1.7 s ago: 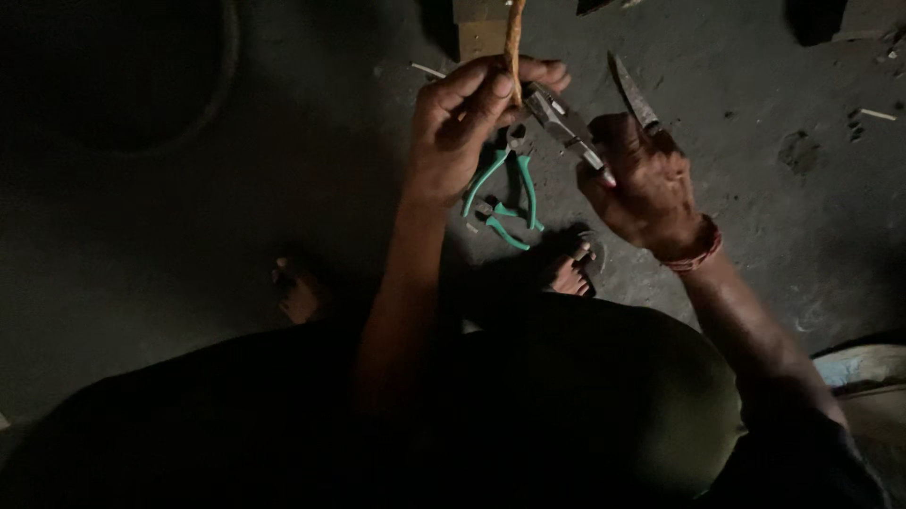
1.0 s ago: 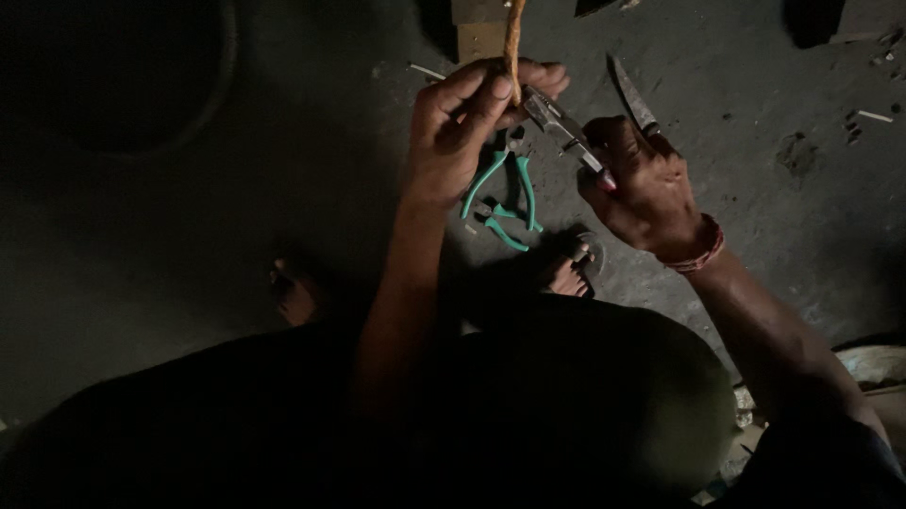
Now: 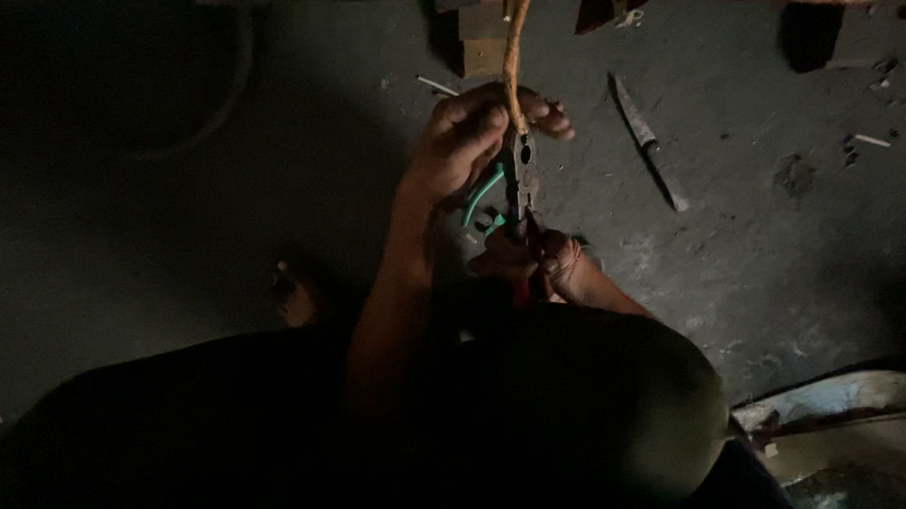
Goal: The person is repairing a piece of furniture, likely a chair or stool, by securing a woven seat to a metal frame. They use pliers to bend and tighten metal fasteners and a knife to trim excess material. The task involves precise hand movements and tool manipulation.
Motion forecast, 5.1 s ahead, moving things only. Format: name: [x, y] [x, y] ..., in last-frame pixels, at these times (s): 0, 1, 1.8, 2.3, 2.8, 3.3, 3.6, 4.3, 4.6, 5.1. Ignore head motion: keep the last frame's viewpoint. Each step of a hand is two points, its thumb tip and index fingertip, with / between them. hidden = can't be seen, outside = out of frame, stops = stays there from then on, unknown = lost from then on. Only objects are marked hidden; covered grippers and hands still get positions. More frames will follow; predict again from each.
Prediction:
red-handled pliers: [524, 215] [574, 204] [574, 204] [574, 204] [574, 204] [574, 204] [574, 204] [574, 204] hidden hidden
knife with dark handle: [648, 144] [648, 144] [648, 144] [648, 144] [648, 144] [639, 166] [598, 218] [557, 181] [574, 158] [564, 177]
orange-brown cane strip: [511, 65] [511, 60] [512, 49] [517, 39] [515, 66] [512, 74] [511, 58] [512, 64] stops
left hand: [501, 113]/[536, 114] [523, 115]/[533, 121] [501, 92]/[514, 98] [517, 96]/[518, 105] [509, 100]/[527, 85] [505, 110]/[536, 81] [508, 102]/[531, 79] [521, 112]/[529, 93] stops
right hand: [522, 278]/[510, 270] [574, 72]/[546, 61] [542, 134]/[540, 121] [516, 148]/[526, 124] [557, 102]/[538, 100] [636, 166]/[653, 144] [587, 198]/[591, 175] [556, 173]/[556, 201] [577, 166]/[573, 186] [567, 179]/[569, 197]

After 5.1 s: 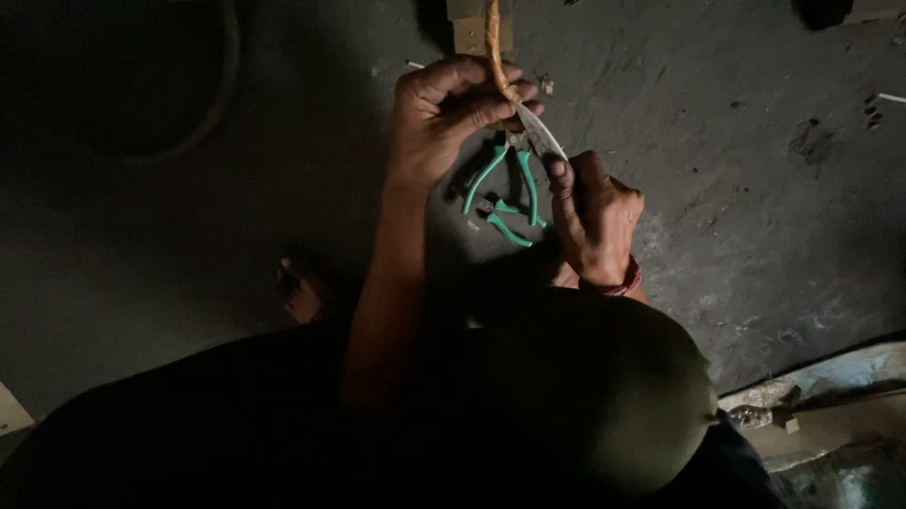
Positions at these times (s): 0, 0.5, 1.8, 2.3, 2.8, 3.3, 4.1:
knife with dark handle: [558, 158] [551, 141] [524, 164] [522, 260] [448, 209] [583, 166] [592, 164]
orange-brown cane strip: [493, 45] [488, 35] [483, 24] [487, 26] [483, 26] [492, 36] [499, 49]
left hand: [510, 95]/[515, 72] [496, 86]/[512, 81] [488, 89]/[510, 92] [492, 97]/[512, 95] [487, 92]/[507, 83] [526, 99]/[501, 112] [506, 114]/[510, 77]
right hand: [560, 161]/[565, 180] [549, 151]/[560, 169] [532, 144]/[556, 155] [560, 117]/[516, 139] [512, 139]/[541, 117] [571, 140]/[581, 120] [554, 165]/[563, 157]

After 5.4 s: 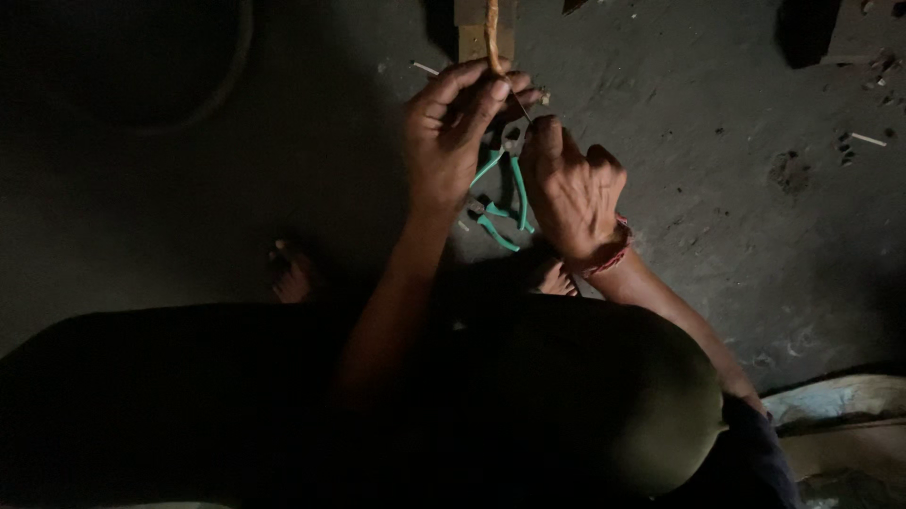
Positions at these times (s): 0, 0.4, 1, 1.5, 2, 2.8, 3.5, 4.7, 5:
knife with dark handle: [529, 124] [561, 208] [560, 197] [578, 197] [563, 156] [505, 113] stops
left hand: [499, 89]/[505, 69] [500, 88]/[499, 69] [495, 81]/[495, 75] [496, 83]/[492, 67] [489, 78]/[514, 72] [485, 80]/[497, 75] [494, 109]/[503, 99] [484, 91]/[481, 104] [503, 91]/[492, 115]
right hand: [536, 143]/[548, 137] [529, 108]/[536, 160] [514, 87]/[527, 146] [515, 87]/[538, 146] [537, 92]/[560, 145] [489, 51]/outside outside outside outside

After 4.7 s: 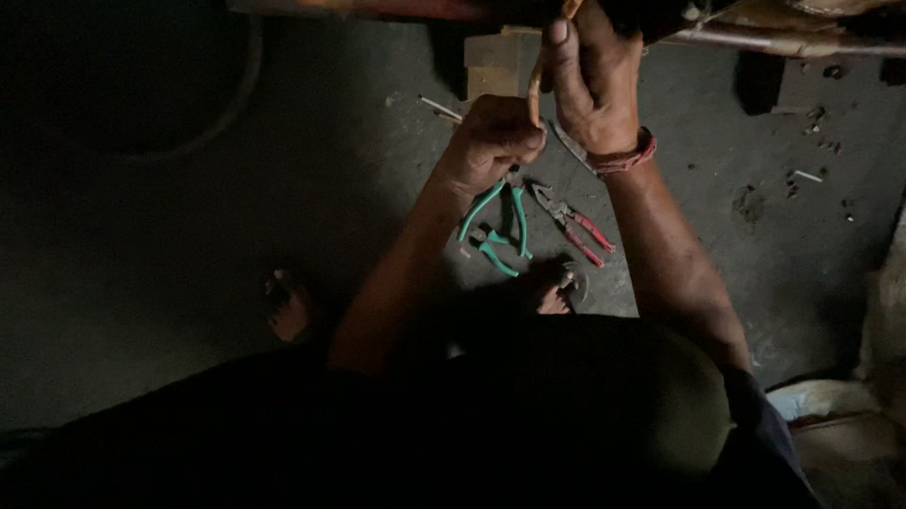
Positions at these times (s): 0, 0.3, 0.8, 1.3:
left hand: [533, 133]/[524, 145] [550, 134]/[538, 155] [524, 125]/[528, 155] [536, 139]/[564, 135]
right hand: [558, 32]/[544, 32] [561, 29]/[552, 35] [604, 69]/[571, 82] [601, 135]/[568, 160]

